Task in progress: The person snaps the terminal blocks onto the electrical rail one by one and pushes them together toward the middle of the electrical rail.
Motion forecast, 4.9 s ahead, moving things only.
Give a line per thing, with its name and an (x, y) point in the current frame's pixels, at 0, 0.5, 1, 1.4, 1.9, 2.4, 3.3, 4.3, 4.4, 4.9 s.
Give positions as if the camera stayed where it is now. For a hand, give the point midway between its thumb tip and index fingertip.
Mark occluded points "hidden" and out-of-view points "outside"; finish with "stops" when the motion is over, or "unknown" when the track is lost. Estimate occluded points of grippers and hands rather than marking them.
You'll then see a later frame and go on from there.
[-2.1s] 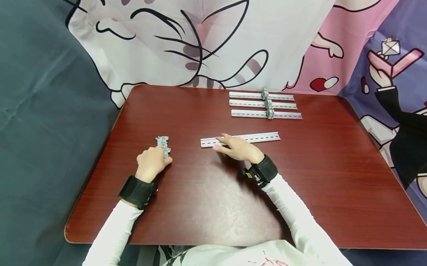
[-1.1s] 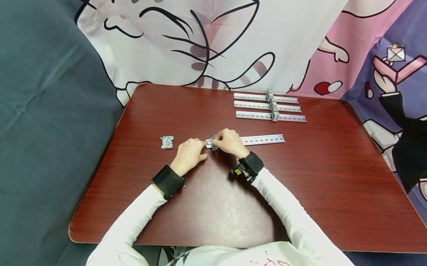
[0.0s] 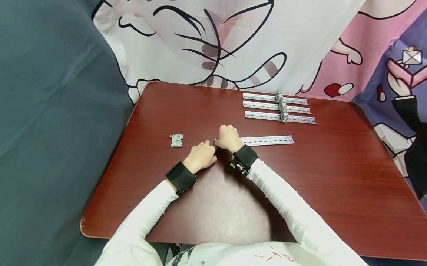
gray terminal block: (176, 140) (176, 140) (180, 139) (183, 138) (205, 138) (227, 137) (228, 141) stops
left hand: (209, 155) (193, 145) (179, 140) (182, 137) (206, 134) (217, 138) (213, 157) (211, 156) (206, 154) (176, 140)
right hand: (215, 141) (217, 141) (228, 141) (229, 141) (216, 140) (224, 137) (225, 142) stops

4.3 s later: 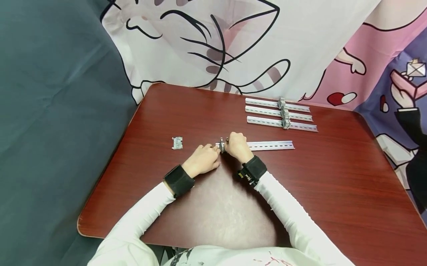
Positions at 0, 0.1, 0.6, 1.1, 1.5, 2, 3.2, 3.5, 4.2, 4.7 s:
gray terminal block: (177, 143) (177, 143) (179, 143) (183, 143) (197, 144) (223, 145) (240, 145) (240, 144) (253, 142) (261, 140)
left hand: (212, 159) (207, 156) (177, 141) (183, 139) (198, 136) (222, 137) (214, 158) stops
right hand: (223, 145) (224, 145) (224, 145) (233, 145) (229, 146) (218, 144) (235, 144) (234, 143) (250, 141) (258, 139)

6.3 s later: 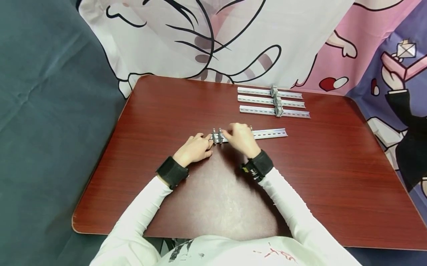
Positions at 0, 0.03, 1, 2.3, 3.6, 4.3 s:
gray terminal block: (214, 137) (214, 137) (214, 137) (214, 137) (224, 134) (237, 133)
gray terminal block: (220, 136) (220, 136) (232, 134) (248, 132) (249, 133) hidden
right hand: (224, 132) (221, 134) (229, 137) (246, 135) (220, 138) (236, 137)

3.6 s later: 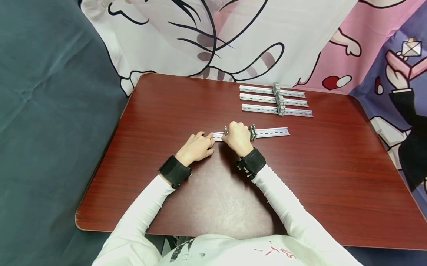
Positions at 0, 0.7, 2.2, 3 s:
slotted silver DIN rail: (251, 134) (250, 134) (267, 133) (283, 123)
gray terminal block: (226, 133) (240, 132) (268, 128) (285, 118)
gray terminal block: (252, 132) hidden (270, 128) (287, 118)
gray terminal block: (254, 132) hidden (273, 127) hidden
left hand: (208, 149) (209, 149) (185, 133) (190, 137)
right hand: (222, 136) (238, 135) (267, 129) (282, 122)

